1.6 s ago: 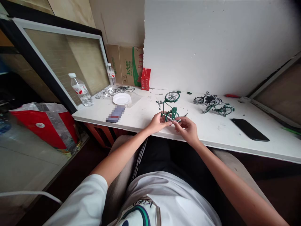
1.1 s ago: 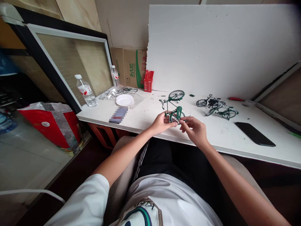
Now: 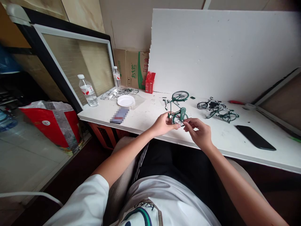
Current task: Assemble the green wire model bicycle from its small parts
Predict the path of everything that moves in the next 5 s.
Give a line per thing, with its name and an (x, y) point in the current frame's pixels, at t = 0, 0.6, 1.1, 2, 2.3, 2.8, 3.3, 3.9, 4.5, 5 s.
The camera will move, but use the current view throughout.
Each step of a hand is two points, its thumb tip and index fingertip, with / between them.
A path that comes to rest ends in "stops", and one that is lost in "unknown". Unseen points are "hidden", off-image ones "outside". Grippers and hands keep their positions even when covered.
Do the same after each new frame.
green wire model bicycle: (177, 109) (177, 108) (177, 108) (178, 108) (170, 102) (163, 97) (162, 97) (162, 97) (164, 98) (167, 100)
left hand: (183, 127)/(177, 117) (184, 126)/(177, 117) (184, 126)/(177, 117) (184, 126)/(178, 117) (179, 119)/(172, 111) (173, 112)/(165, 105) (172, 112)/(165, 105) (171, 111)/(164, 105) (174, 113)/(167, 106) (175, 115)/(170, 108)
right hand: (184, 123)/(185, 122) (185, 123)/(185, 122) (185, 123)/(185, 122) (185, 123)/(185, 122) (191, 119)/(190, 115) (177, 117)/(174, 116) (173, 115)/(172, 116) (176, 115)/(174, 116) (174, 116)/(174, 115) (177, 111)/(176, 115)

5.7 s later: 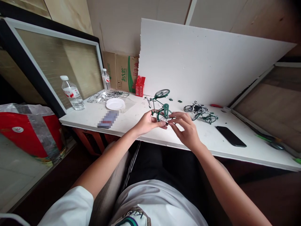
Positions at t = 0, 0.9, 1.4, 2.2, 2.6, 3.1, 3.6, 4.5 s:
green wire model bicycle: (161, 107) (165, 108) (165, 108) (168, 110) (169, 109) (169, 108) (168, 108) (166, 114)
left hand: (168, 123)/(163, 114) (173, 125)/(166, 116) (174, 126)/(167, 115) (178, 128)/(170, 118) (179, 129)/(171, 118) (178, 129)/(170, 117) (174, 128)/(167, 118) (173, 132)/(168, 121)
right hand: (171, 124)/(169, 123) (178, 123)/(176, 121) (179, 122)/(177, 120) (178, 124)/(177, 123) (178, 124)/(180, 124) (177, 124)/(179, 124) (175, 121)/(175, 122) (173, 125)/(171, 124)

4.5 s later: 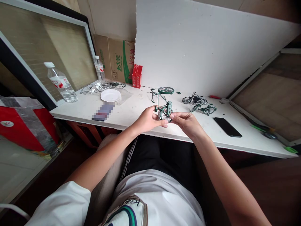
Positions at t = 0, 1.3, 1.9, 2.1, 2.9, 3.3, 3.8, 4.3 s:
green wire model bicycle: (164, 105) (159, 110) (159, 111) (159, 111) (155, 107) (160, 109) (164, 111) (164, 111)
small black screwdriver: hidden (173, 114) (173, 114) (173, 114) (180, 109) (183, 107) (184, 108) (182, 109)
left hand: (172, 123)/(166, 112) (169, 121)/(165, 115) (169, 121)/(167, 117) (168, 121)/(166, 117) (163, 116)/(159, 112) (168, 119)/(164, 114) (173, 123)/(172, 114) (172, 123)/(172, 115)
right hand: (171, 116)/(170, 115) (166, 116)/(166, 118) (166, 115)/(166, 119) (170, 111)/(167, 117) (176, 115)/(173, 116) (183, 105)/(183, 99) (184, 109)/(181, 106) (184, 111)/(181, 107)

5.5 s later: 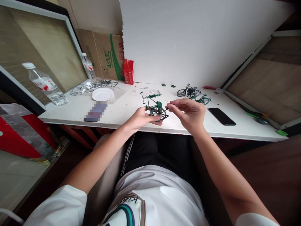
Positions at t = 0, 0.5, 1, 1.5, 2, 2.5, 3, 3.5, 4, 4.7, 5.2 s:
green wire model bicycle: (155, 106) (150, 98) (150, 95) (149, 93) (150, 91) (150, 92) (149, 91) stops
small black screwdriver: (166, 109) (164, 108) (164, 108) (164, 106) (166, 108) (162, 108) (163, 107) (161, 107) stops
left hand: (164, 118)/(162, 109) (160, 112)/(152, 105) (160, 112)/(152, 106) (159, 111)/(151, 104) (159, 111)/(151, 103) (158, 111)/(151, 103) (156, 111)/(150, 103) (154, 109)/(150, 100) stops
right hand: (169, 107)/(170, 104) (170, 110)/(164, 107) (165, 110)/(171, 114) (166, 108)/(167, 111) (166, 110)/(166, 109) (164, 109)/(168, 112) (163, 108)/(165, 109) (162, 111)/(163, 112) (162, 109)/(158, 116) (162, 111)/(159, 112) (163, 105)/(157, 115)

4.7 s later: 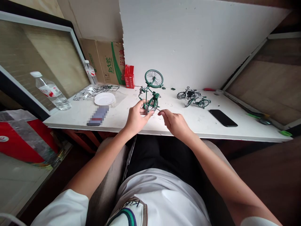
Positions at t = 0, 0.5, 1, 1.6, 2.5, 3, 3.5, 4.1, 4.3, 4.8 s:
green wire model bicycle: (151, 94) (151, 93) (151, 94) (152, 94) (154, 97) (161, 100) (144, 105) (139, 103) stops
small black screwdriver: (160, 110) hidden (160, 111) (169, 108) hidden hidden (200, 102) (190, 103) (176, 109) (173, 114)
left hand: (155, 113)/(150, 104) (154, 112)/(149, 104) (154, 113)/(149, 104) (154, 113)/(150, 106) (162, 114)/(155, 106) (163, 117)/(156, 110) (158, 108)/(158, 110) (154, 105)/(153, 105) (149, 105)/(147, 105) (152, 108)/(148, 108)
right hand: (162, 114)/(159, 115) (162, 108)/(157, 118) (161, 115)/(162, 115) (161, 111)/(157, 120) (170, 104)/(174, 110) (170, 107)/(179, 113) (157, 122)/(164, 125) (182, 104)/(175, 110) (174, 108)/(172, 113) (167, 116)/(165, 115)

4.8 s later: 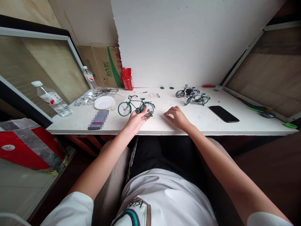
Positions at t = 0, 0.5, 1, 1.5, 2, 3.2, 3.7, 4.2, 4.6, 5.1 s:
left hand: (150, 109)/(146, 109) (157, 114)/(153, 111) (158, 117)/(155, 112) (157, 114)/(153, 110) (159, 114)/(154, 110) (158, 113)/(154, 108) (159, 114)/(156, 109) stops
right hand: (166, 115)/(164, 115) (166, 119)/(162, 115) (172, 118)/(165, 119) (164, 110)/(163, 112) (166, 110)/(165, 109) (170, 104)/(169, 106) stops

